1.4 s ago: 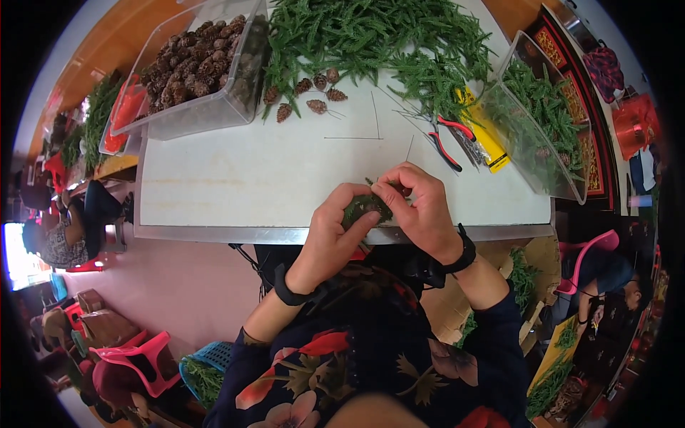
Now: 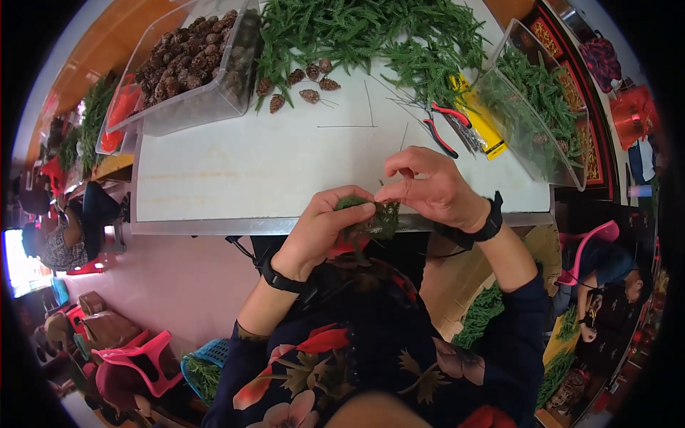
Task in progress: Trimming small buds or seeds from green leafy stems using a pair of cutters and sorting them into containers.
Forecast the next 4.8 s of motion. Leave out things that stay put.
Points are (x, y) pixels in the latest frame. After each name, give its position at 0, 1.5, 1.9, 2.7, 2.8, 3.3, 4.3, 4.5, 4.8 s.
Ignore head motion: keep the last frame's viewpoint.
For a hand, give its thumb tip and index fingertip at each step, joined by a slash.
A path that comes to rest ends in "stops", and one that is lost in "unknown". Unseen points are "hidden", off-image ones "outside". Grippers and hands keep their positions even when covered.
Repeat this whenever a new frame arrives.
green sprig ring with pine cone: (369, 217) (372, 222) (369, 220) (354, 194) (353, 196) (338, 208) (331, 210) (337, 217) (338, 223)
left hand: (369, 205)/(374, 203) (371, 206)/(375, 211) (370, 207)/(373, 211) (357, 201)/(355, 192) (354, 199)/(352, 192) (345, 202)/(347, 192) (334, 200)/(335, 199) (336, 203)/(340, 204) (337, 204)/(343, 205)
right hand: (392, 200)/(384, 194) (397, 208)/(386, 200) (396, 205)/(387, 196) (379, 202)/(374, 188) (378, 193)/(373, 179) (373, 196)/(355, 186) (358, 199)/(357, 189) (353, 198)/(344, 188) (358, 200)/(345, 198)

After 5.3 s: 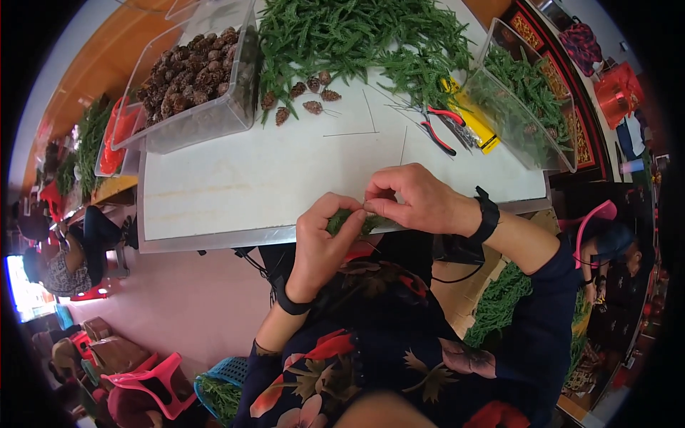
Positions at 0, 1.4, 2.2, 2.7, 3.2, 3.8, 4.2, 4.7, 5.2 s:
green sprig ring with pine cone: (351, 223) (360, 230) (352, 219) (358, 229) (362, 219) (351, 201) (345, 200) (337, 197) (318, 197)
left hand: (356, 209)/(358, 212) (361, 213)/(365, 216) (357, 205)/(356, 207) (354, 209)/(358, 216) (372, 222)/(367, 209) (363, 213)/(353, 192) (351, 211)/(341, 188) (345, 205)/(335, 182) (333, 200)/(320, 177)
right hand: (375, 217)/(375, 207) (385, 205)/(379, 202) (374, 202)/(373, 192) (380, 202)/(372, 199) (384, 195)/(386, 192) (440, 156)/(449, 137) (432, 154)/(442, 137) (438, 139)/(435, 110) (449, 139)/(450, 122)

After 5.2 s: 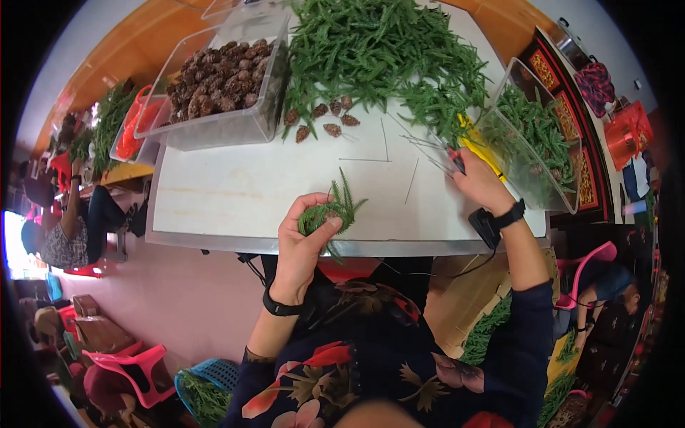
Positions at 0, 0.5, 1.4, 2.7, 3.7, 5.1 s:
green sprig ring with pine cone: (329, 216) (332, 219) (330, 220) (335, 225) (340, 222) (346, 234)
red and black pliers: (455, 159) (385, 214) (378, 215) (380, 216) (388, 216) (389, 221)
left hand: (342, 221)/(332, 197) (345, 224)/(336, 199) (341, 225)/(334, 200) (342, 226)/(339, 204) (346, 227)/(344, 205) (344, 235)/(348, 221)
right hand: (458, 174)/(460, 158) (388, 231)/(394, 219) (380, 229)/(387, 215) (380, 229)/(391, 221) (389, 235)/(389, 221) (401, 231)/(396, 210)

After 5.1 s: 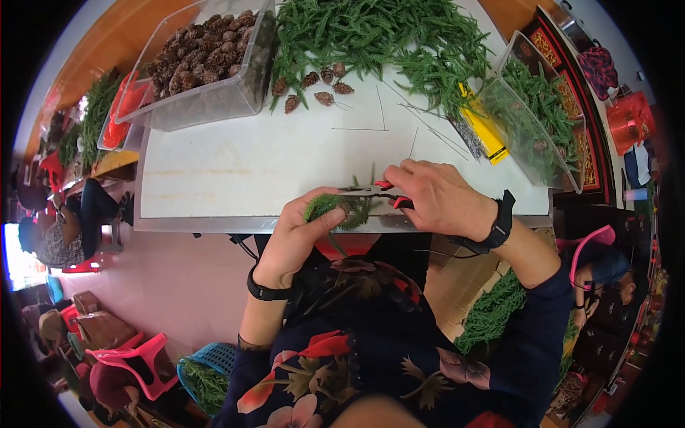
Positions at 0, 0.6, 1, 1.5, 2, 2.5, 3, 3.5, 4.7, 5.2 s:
green sprig ring with pine cone: (340, 210) (335, 199) (338, 207) (344, 206) (344, 201) (495, 47) hidden hidden hidden hidden
red and black pliers: (386, 194) (389, 190) (383, 200) (388, 199) (385, 202) (537, 92) (568, 80) (447, 136) (443, 144) (443, 144)
small brown pine cone: (324, 97) (324, 97) (324, 97) (324, 97) (324, 97) (324, 97) (324, 97) (324, 97) (324, 97) (386, 108)
left hand: (338, 211)/(342, 195) (341, 207)/(340, 186) (340, 212)/(341, 193) (344, 216)/(348, 198) (340, 212)/(341, 182) (332, 211)/(314, 171) (323, 205)/(316, 185) (326, 207)/(323, 190) (345, 120)/(349, 92) (413, 69)/(411, 55)
right hand: (399, 205)/(394, 182) (388, 214)/(393, 202) (387, 219)/(392, 205) (398, 212)/(395, 198) (389, 219)/(397, 206) (519, 101)/(522, 103) (553, 77)/(548, 75) (439, 155)/(454, 135) (384, 121)/(383, 112) (436, 95)/(420, 96)

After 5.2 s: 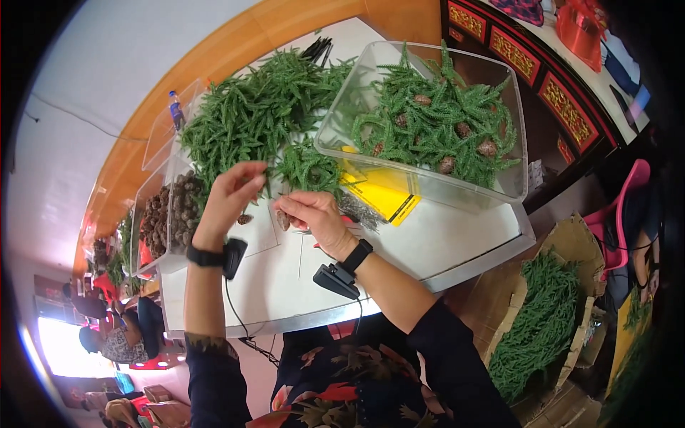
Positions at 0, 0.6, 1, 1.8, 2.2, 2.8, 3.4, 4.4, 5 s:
small brown pine cone: (283, 218) (288, 240) (287, 248) (283, 230) (283, 233) (290, 240) (295, 237) (289, 242) (278, 235)
green artificial pine sprig: hidden (272, 182) (256, 224) (250, 232) (251, 234) (247, 238) stops
left hand: (266, 186)/(267, 168) (270, 182)/(264, 174) (237, 218)/(238, 214) (244, 234)/(242, 226) stops
right hand: (282, 202)/(274, 211) (274, 222)/(269, 235) (259, 245)/(259, 255) (253, 219)/(252, 218) (253, 225)/(248, 220) (254, 234)/(247, 228) (256, 239)/(257, 238) (257, 241)/(261, 240) (254, 239)/(255, 228)

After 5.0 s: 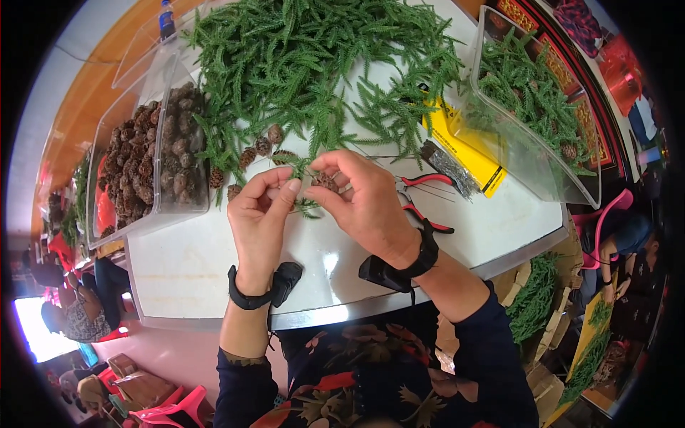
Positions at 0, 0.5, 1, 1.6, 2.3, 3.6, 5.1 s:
small brown pine cone: (325, 184) (318, 189) (316, 194) (315, 203) hidden (310, 219) hidden
green artificial pine sprig: (305, 189) (301, 199) (295, 207) (289, 203) (309, 192) (320, 214) (326, 225)
left hand: (296, 184)/(294, 173) (290, 179)/(295, 172) (298, 188)/(299, 181) (302, 192)/(299, 182) (316, 195)/(307, 174) (310, 196)/(319, 186) (323, 205)/(332, 203)
right hand: (316, 189)/(322, 171) (311, 198)/(318, 171) (308, 203)/(323, 180) (305, 216)/(324, 199) (313, 207)/(327, 153) (324, 183)/(323, 182) (333, 194)/(333, 184)

